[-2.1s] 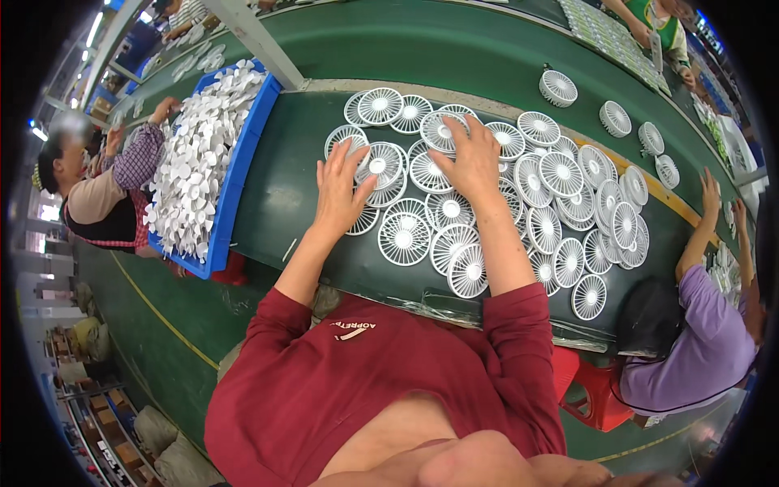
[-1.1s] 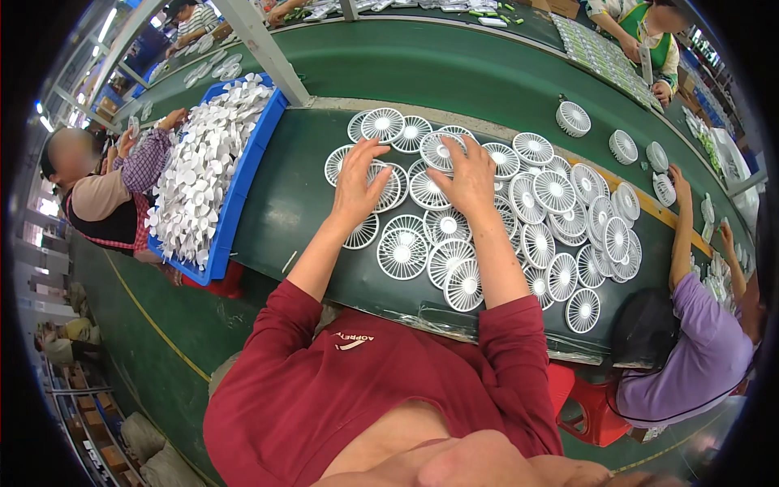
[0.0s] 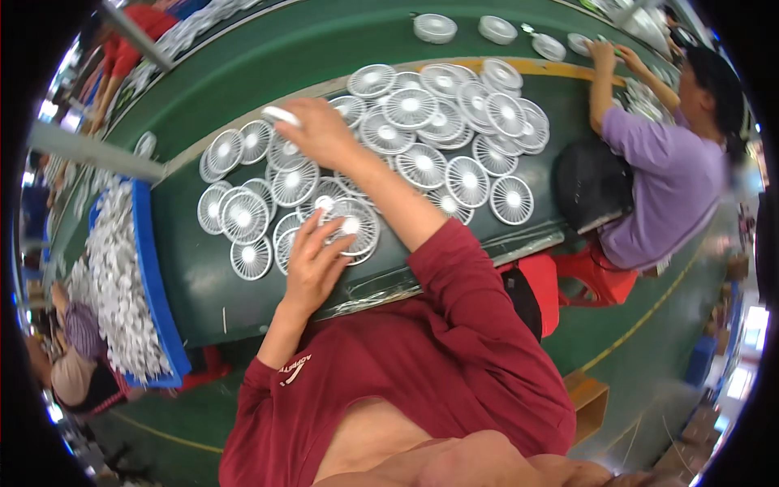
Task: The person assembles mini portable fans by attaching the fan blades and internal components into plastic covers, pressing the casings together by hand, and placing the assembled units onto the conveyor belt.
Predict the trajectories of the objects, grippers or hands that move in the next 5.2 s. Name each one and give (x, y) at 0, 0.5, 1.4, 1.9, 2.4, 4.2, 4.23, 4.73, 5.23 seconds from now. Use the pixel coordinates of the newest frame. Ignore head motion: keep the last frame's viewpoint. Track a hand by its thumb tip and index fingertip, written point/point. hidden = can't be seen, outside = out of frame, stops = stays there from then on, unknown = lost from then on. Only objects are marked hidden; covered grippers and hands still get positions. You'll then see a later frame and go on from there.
white round fan grille: (282, 117) (288, 118) (281, 130) (302, 132) (281, 148) stops
white round fan grille: (225, 151) (225, 151) (225, 151) (225, 151) (225, 151) (225, 151) (225, 151) (245, 147) (270, 94)
white round fan grille: (212, 164) (212, 164) (212, 164) (212, 164) (212, 164) (212, 164) (212, 164) (207, 157) (233, 151)
left hand: (342, 258)/(349, 238) (304, 226)/(303, 206) (409, 281)/(419, 274) (426, 275)/(431, 273) (442, 268)/(440, 264) (425, 295)/(424, 284) (424, 297)/(425, 287) (222, 162)/(212, 147) (245, 154)/(238, 145)
right hand: (275, 129)/(277, 114) (278, 115)/(281, 115) (277, 128)/(274, 117) (320, 126)/(310, 96) unknown

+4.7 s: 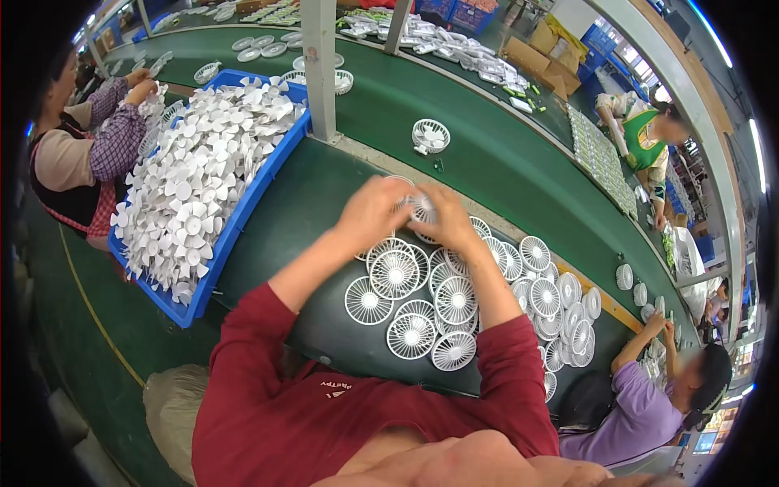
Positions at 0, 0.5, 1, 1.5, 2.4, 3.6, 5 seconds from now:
white round fan grille: (417, 207) (468, 191) (448, 144) (425, 147) (383, 126) (348, 145) (546, 208)
white round fan grille: (397, 190) (416, 209) (417, 221) (399, 244) (399, 244) hidden (415, 240)
white fan housing with blades: (430, 135) (430, 135) (438, 145) (408, 153) (353, 134) (333, 144) (545, 209)
white fan housing with blades: (340, 82) (340, 82) (340, 82) (340, 82) (340, 82) (340, 82) (402, 136)
left hand: (408, 211)/(412, 191) (418, 216)/(419, 204) (432, 237)/(430, 216) (386, 156)/(387, 145) (380, 139)/(363, 107) (342, 145)/(344, 138) (388, 121)/(380, 118)
right hand: (412, 226)/(419, 186) (455, 205)/(467, 173) (440, 153)/(458, 128) (418, 158)/(421, 128) (397, 138)/(405, 102) (354, 163)/(363, 130) (421, 254)/(411, 228)

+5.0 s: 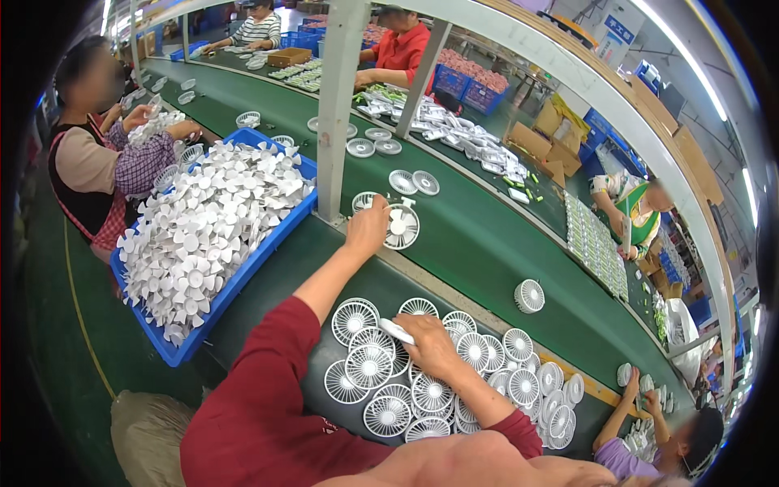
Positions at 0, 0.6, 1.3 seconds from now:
white round fan grille: (397, 331) (377, 261) (381, 236)
white fan housing with blades: (398, 226) (375, 242) (371, 237)
left hand: (386, 211)/(379, 207) (383, 219)/(406, 223) (390, 238)/(396, 231)
right hand: (404, 341)/(397, 317) (391, 281)/(396, 245) (400, 252)/(406, 225)

